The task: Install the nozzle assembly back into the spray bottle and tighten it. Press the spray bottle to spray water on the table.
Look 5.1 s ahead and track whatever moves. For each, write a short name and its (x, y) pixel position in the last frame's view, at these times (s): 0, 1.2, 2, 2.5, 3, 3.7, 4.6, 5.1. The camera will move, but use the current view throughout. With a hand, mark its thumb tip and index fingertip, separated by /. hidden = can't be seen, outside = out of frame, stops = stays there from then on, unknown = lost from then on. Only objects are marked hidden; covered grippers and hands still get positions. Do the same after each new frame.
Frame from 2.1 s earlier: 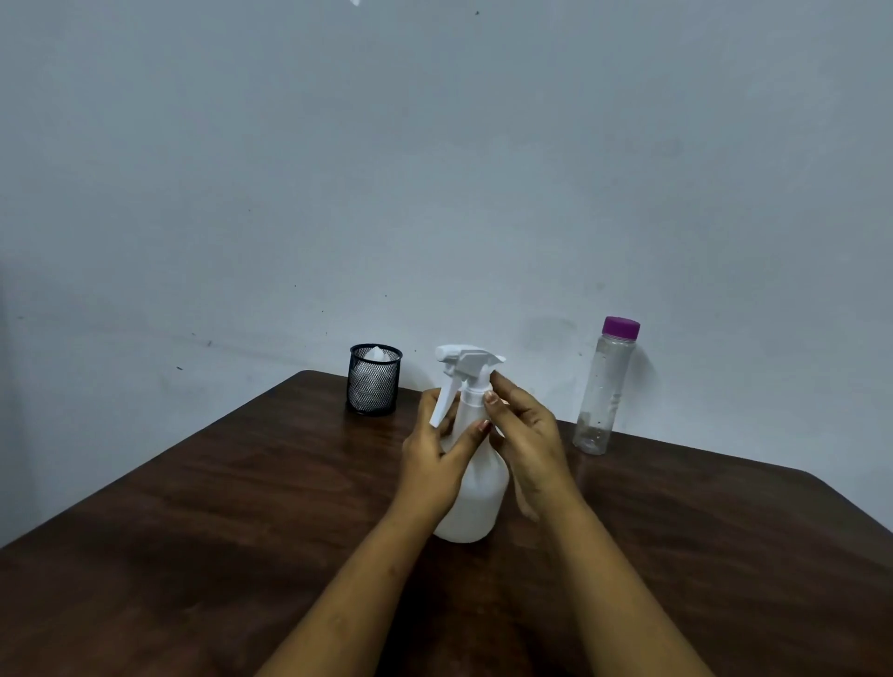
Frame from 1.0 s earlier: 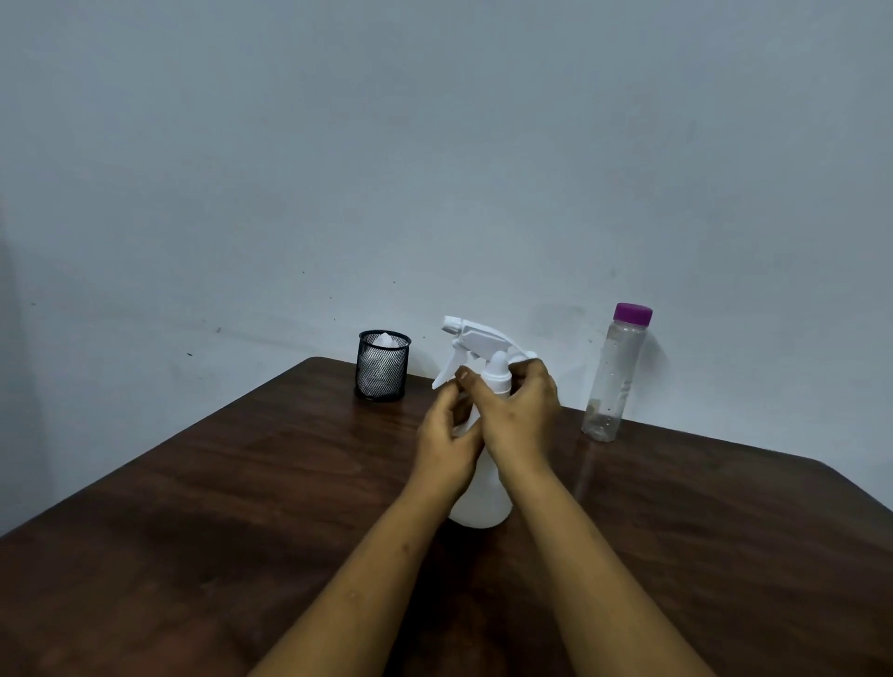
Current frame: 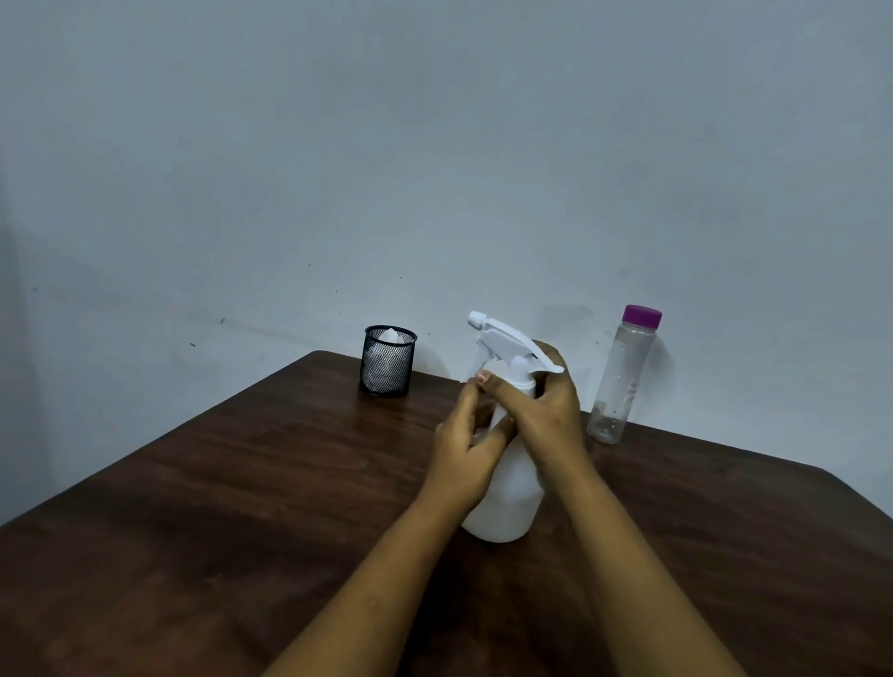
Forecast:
white plastic spray bottle: (511, 449) outside outside outside outside outside outside outside
left hand: (517, 413)/(503, 368) (706, 639)/(686, 638) (710, 623)/(703, 621) (723, 629)/(714, 626) (764, 622)/(748, 606) (790, 635)/(777, 621) (784, 628)/(776, 619) (781, 623)/(771, 613)
right hand: (481, 372)/(506, 348) outside outside outside outside outside outside outside

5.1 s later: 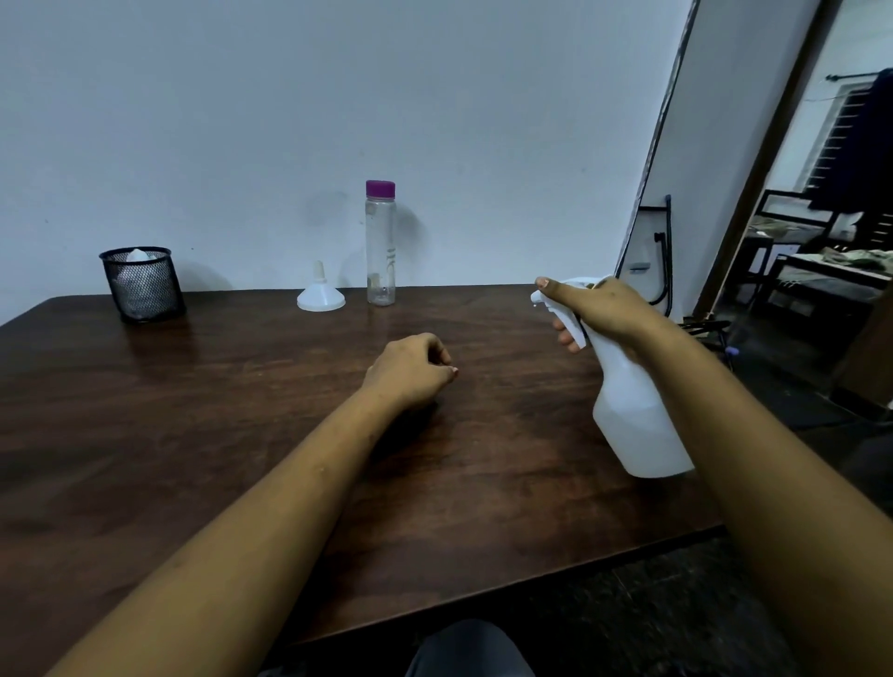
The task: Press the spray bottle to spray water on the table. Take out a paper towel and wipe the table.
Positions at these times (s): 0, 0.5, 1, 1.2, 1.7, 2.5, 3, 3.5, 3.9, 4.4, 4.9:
white plastic spray bottle: (631, 391) (623, 389) (526, 324) (489, 300) (459, 256) (446, 262) stops
white paper towel: (138, 268) (138, 268) (138, 268) (138, 268) (138, 268) (138, 268) (138, 268) (136, 262) (132, 253) (118, 222) (157, 222)
left hand: (456, 364)/(451, 362) (458, 366)/(451, 367) (540, 388)/(504, 310) (511, 349)/(455, 285) (462, 304)/(422, 247) (390, 295)/(384, 284) (219, 267)/(216, 257) (117, 295)/(111, 272) (121, 299)/(114, 276) (109, 271)/(107, 262) (135, 211)/(149, 213)
right hand: (539, 275)/(538, 302) (538, 268)/(534, 292) (524, 172)/(506, 193) (478, 165)/(479, 193) (449, 225)/(466, 215) (442, 243)/(452, 228) (265, 230)/(257, 215) (139, 242)/(133, 246) (135, 237)/(120, 241) (130, 220)/(108, 199) (168, 225)/(152, 185)

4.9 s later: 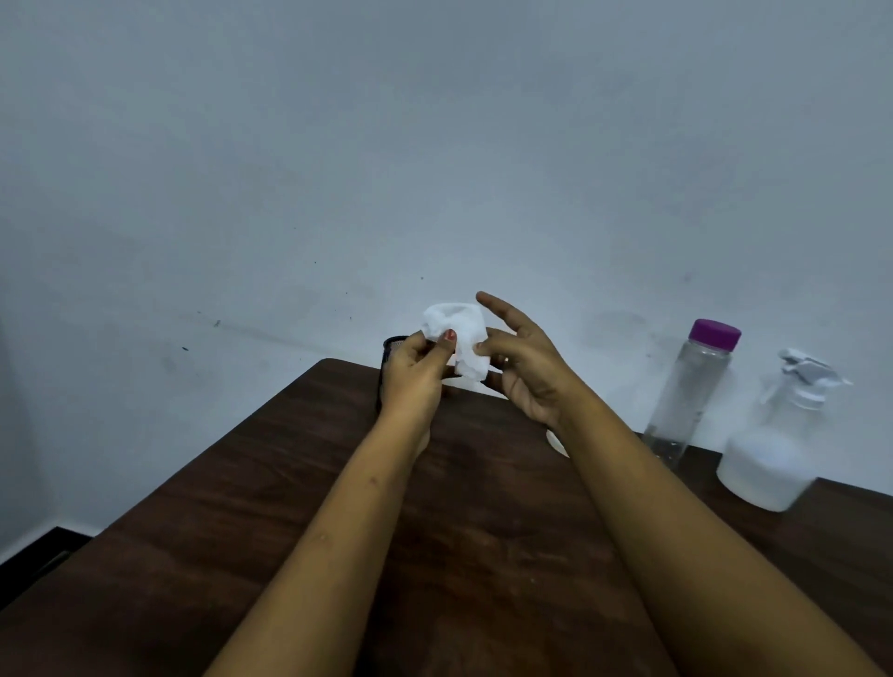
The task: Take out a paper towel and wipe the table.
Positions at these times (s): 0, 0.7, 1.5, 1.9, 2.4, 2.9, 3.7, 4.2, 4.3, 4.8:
white paper towel: (458, 335) (617, 435) (808, 647) (748, 593) (639, 513) (657, 492) (670, 636) (729, 586) (740, 642) (780, 543)
left hand: (452, 331)/(462, 331) (610, 393)/(605, 396) (710, 572)/(693, 532) (731, 567)/(708, 530) (674, 535)/(654, 490) (645, 522)/(613, 477) (720, 562)/(691, 531) (765, 574)/(732, 547) (773, 569)/(740, 541) (776, 569)/(738, 519)
right hand: (476, 350)/(471, 299) (622, 402)/(602, 414) (809, 633)/(782, 587) (778, 632)/(747, 566) (651, 546)/(645, 501) (633, 496)/(665, 476) outside/(667, 599) (742, 616)/(732, 553) outside/(738, 602) (772, 554)/(776, 529)

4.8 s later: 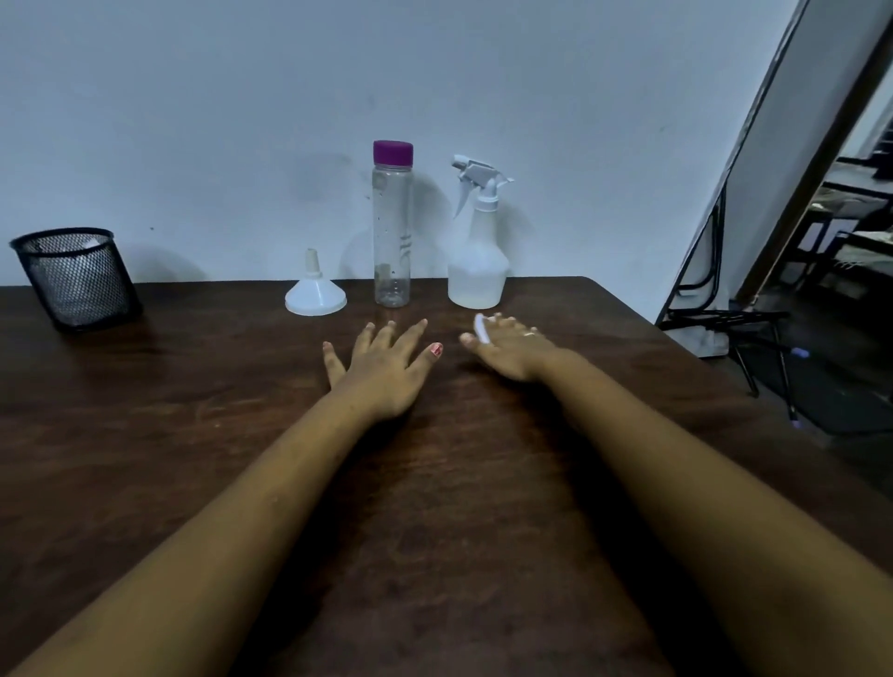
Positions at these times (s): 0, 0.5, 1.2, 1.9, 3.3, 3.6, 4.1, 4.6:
white paper towel: (483, 329) (459, 319) (417, 342) (427, 370) (454, 388) (251, 458) (273, 386) (255, 353)
left hand: (438, 342)/(426, 316) (391, 338)/(380, 313) (330, 346)/(321, 324) (298, 366)/(299, 358) (305, 365)/(305, 359) (272, 360)/(279, 355) (77, 364)/(91, 360) (71, 385)/(92, 379)
right hand: (462, 337)/(480, 320) (432, 326)/(459, 305) (396, 357)/(412, 324) (411, 387)/(418, 350) (430, 409)/(439, 364) (217, 475)/(229, 415) (232, 416)/(265, 361) (217, 372)/(255, 339)

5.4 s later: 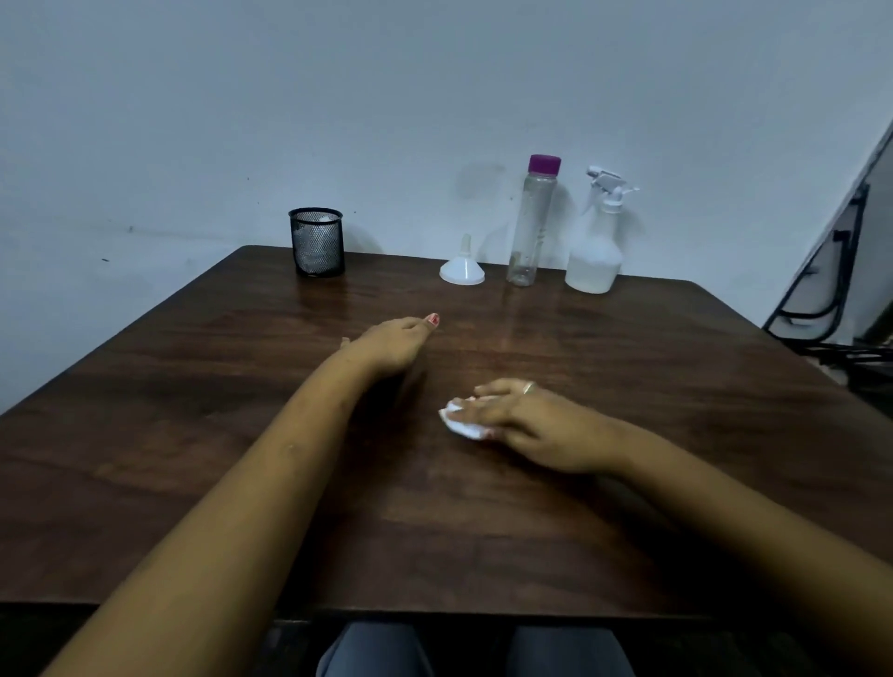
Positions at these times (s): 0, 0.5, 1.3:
white paper towel: (465, 420) (717, 381) outside
left hand: (439, 311)/(433, 326) (721, 386)/(705, 363) outside
right hand: (476, 425)/(444, 402) (718, 375)/(715, 343) outside

